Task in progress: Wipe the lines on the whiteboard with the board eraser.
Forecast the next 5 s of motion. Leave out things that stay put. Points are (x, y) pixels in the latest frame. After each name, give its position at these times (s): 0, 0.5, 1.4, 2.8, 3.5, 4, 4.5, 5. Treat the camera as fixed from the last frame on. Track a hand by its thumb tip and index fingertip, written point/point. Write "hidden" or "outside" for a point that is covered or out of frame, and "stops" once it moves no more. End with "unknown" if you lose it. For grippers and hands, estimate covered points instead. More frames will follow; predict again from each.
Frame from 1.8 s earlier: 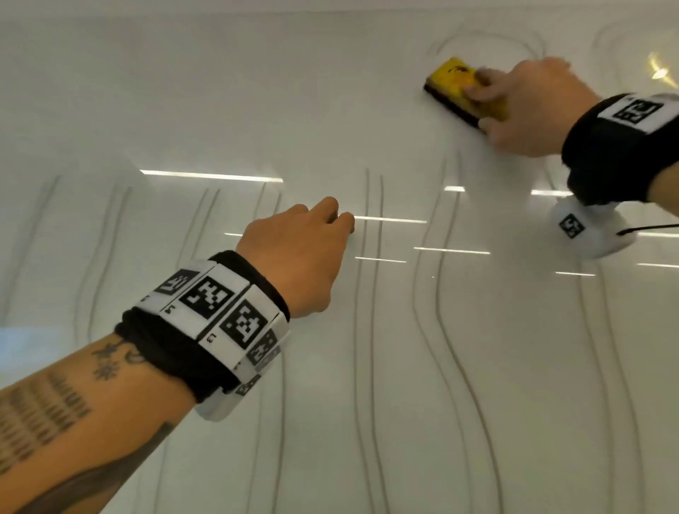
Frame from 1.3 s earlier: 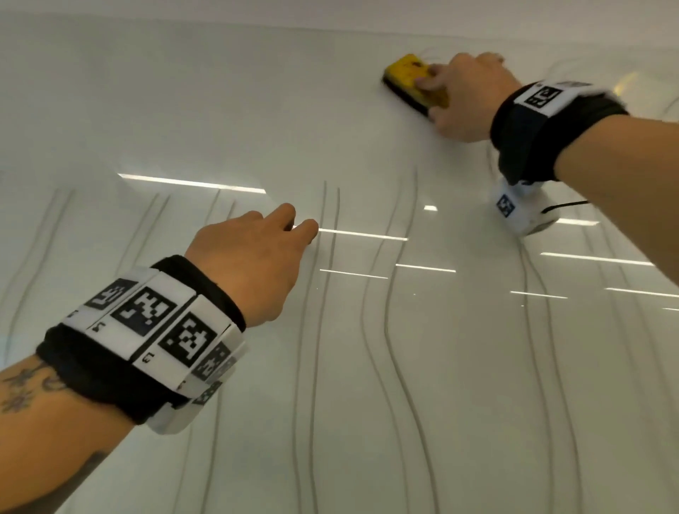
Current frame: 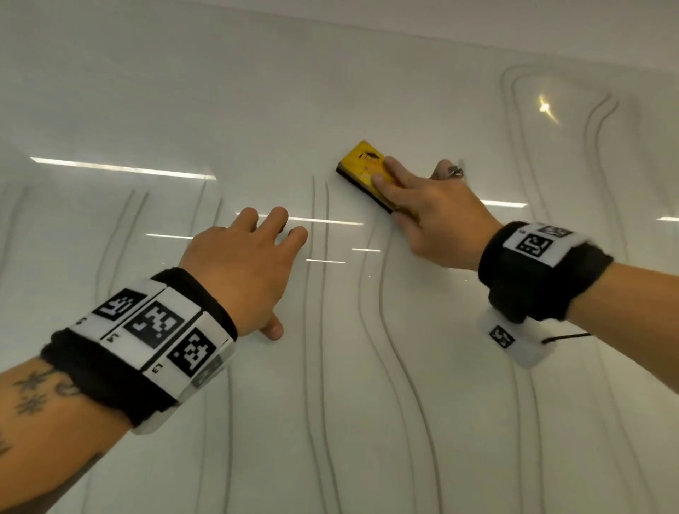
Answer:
yellow board eraser: (372, 176) (415, 177) (547, 135) (644, 126) (600, 74) (571, 69) (551, 70) (611, 134)
left hand: (279, 333)/(290, 241) (284, 326)/(298, 231) (363, 296)/(347, 226) (461, 286)/(463, 262) (450, 285)/(449, 256) (456, 287)/(468, 246) (452, 294)/(467, 241) (444, 300)/(459, 245)
right hand: (400, 215)/(378, 182) (442, 210)/(418, 178) (547, 173)/(544, 148) (639, 154)/(659, 133) (596, 102)/(610, 92) (572, 98)/(586, 88) (559, 100)/(570, 86) (619, 160)/(612, 136)

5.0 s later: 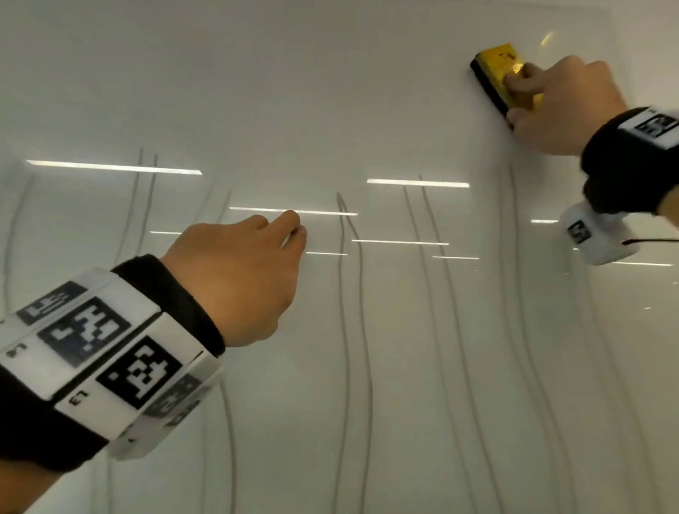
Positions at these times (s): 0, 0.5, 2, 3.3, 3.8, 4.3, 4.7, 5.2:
yellow board eraser: (506, 82) (596, 153) (626, 274) (369, 317) (338, 301) (266, 330) (201, 397) (149, 317)
left hand: (272, 283)/(303, 220) (276, 289)/(302, 227) (224, 328)/(232, 242) (166, 483)/(156, 326) (182, 469)/(168, 313) (35, 492)/(63, 300) (43, 493)/(64, 304) (46, 488)/(61, 302)
right hand: (514, 112)/(512, 85) (594, 185)/(594, 154) (617, 309)/(627, 271) (388, 347)/(382, 329) (362, 329)/(353, 311) (285, 355)/(277, 335) (219, 425)/(210, 407) (171, 342)/(168, 328)

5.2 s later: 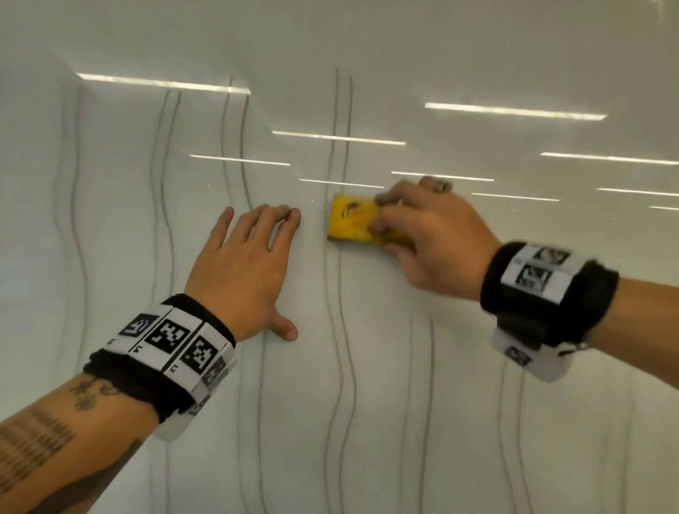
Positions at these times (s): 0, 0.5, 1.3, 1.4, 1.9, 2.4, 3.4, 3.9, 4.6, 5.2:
yellow board eraser: (368, 221) (360, 217) (318, 251) (330, 145) (303, 273) (259, 237) (233, 221) (247, 231) (149, 327) (118, 315)
left hand: (304, 335)/(292, 207) (305, 333)/(290, 206) (204, 352)/(194, 235) (207, 344)/(197, 226) (215, 333)/(201, 218) (215, 332)/(192, 214) (147, 330)/(143, 217) (69, 316)/(63, 212) (31, 346)/(53, 232) (19, 348)/(33, 233)
right hand: (391, 241)/(380, 231) (381, 235)/(372, 225) (336, 259)/(329, 254) (347, 158)/(341, 147) (317, 274)/(315, 266) (274, 249)/(267, 239) (251, 244)/(243, 230) (256, 254)/(258, 241) (160, 334)/(157, 328) (138, 320)/(120, 310)

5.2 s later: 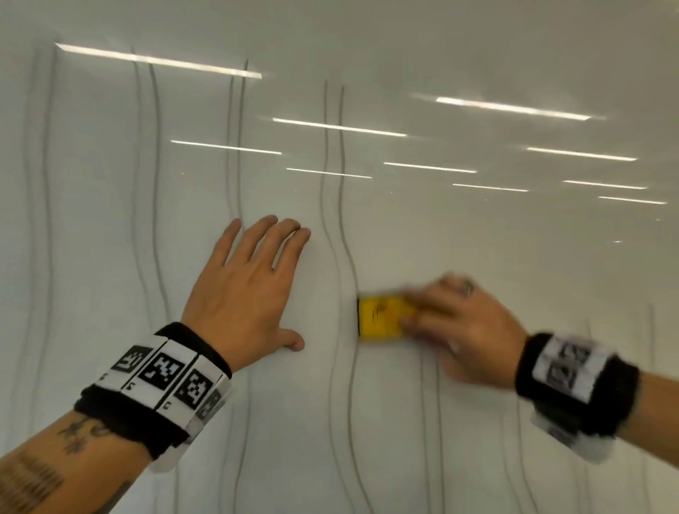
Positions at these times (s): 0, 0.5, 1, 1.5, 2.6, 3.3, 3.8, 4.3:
yellow board eraser: (397, 317) (343, 140) (351, 62) (352, 285) (278, 227) (246, 55) (214, 252) (186, 296)
left hand: (299, 356)/(291, 238) (289, 360)/(276, 248) (288, 364)/(276, 250) (288, 361)/(278, 250) (112, 374)/(87, 227) (105, 360)/(94, 222) (107, 355)/(95, 218) (106, 358)/(86, 219)
right hand: (420, 320)/(403, 312) (353, 171)/(353, 154) (364, 81)/(362, 65) (378, 290)/(363, 287) (301, 250)/(288, 237) (254, 82)/(260, 64) (231, 260)/(225, 255) (211, 312)/(197, 301)

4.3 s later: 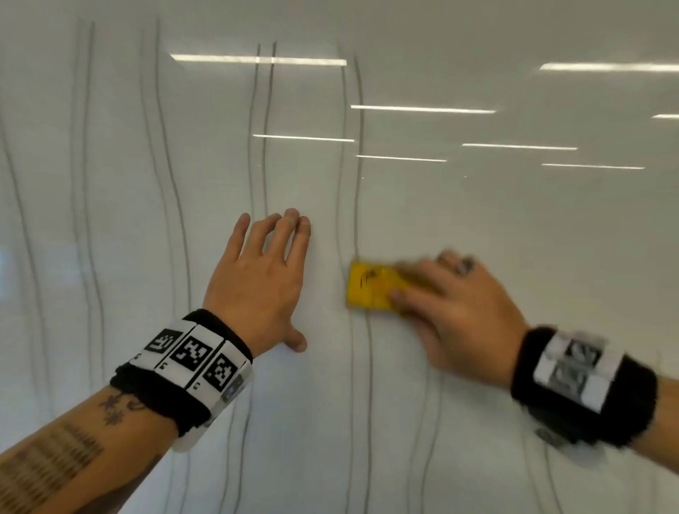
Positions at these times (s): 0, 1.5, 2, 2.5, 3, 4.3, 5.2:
yellow board eraser: (388, 289) (311, 173) (341, 334) (273, 225) (245, 167) (231, 271) (153, 155)
left hand: (314, 343)/(299, 215) (224, 325)/(225, 208) (221, 331)/(225, 209) (136, 336)/(127, 217) (144, 335)/(136, 218) (152, 317)/(119, 201) (132, 331)/(118, 213)
right hand: (414, 306)/(400, 294) (343, 183)/(323, 177) (372, 340)/(356, 337) (298, 235)/(284, 229) (261, 177)/(262, 173) (245, 282)/(237, 274) (173, 175)/(177, 166)

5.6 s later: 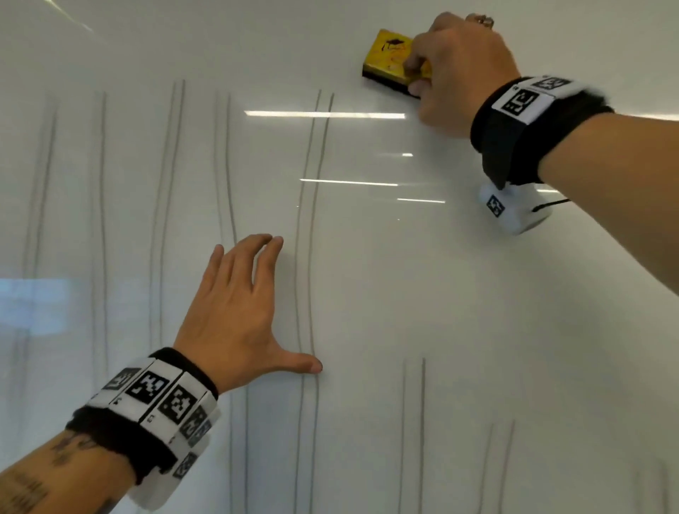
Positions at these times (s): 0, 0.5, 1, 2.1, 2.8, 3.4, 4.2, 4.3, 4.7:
yellow board eraser: (399, 64) (412, 328) (423, 251) (321, 66) (208, 140) (233, 107) (245, 207) (244, 213) (254, 213)
left hand: (326, 366)/(274, 244) (271, 390)/(277, 253) (223, 375)/(229, 248) (214, 371)/(197, 252) (216, 363)/(190, 251) (212, 365)/(193, 253) (116, 399)/(107, 280) (104, 398)/(93, 278) (77, 387)/(72, 289)
right hand: (420, 83)/(416, 69) (440, 342)/(427, 334) (432, 277)/(433, 262) (328, 96)/(338, 81) (226, 161)/(225, 149) (246, 129)/(251, 113) (263, 231)/(256, 216) (254, 241)/(252, 225) (262, 240)/(264, 226)

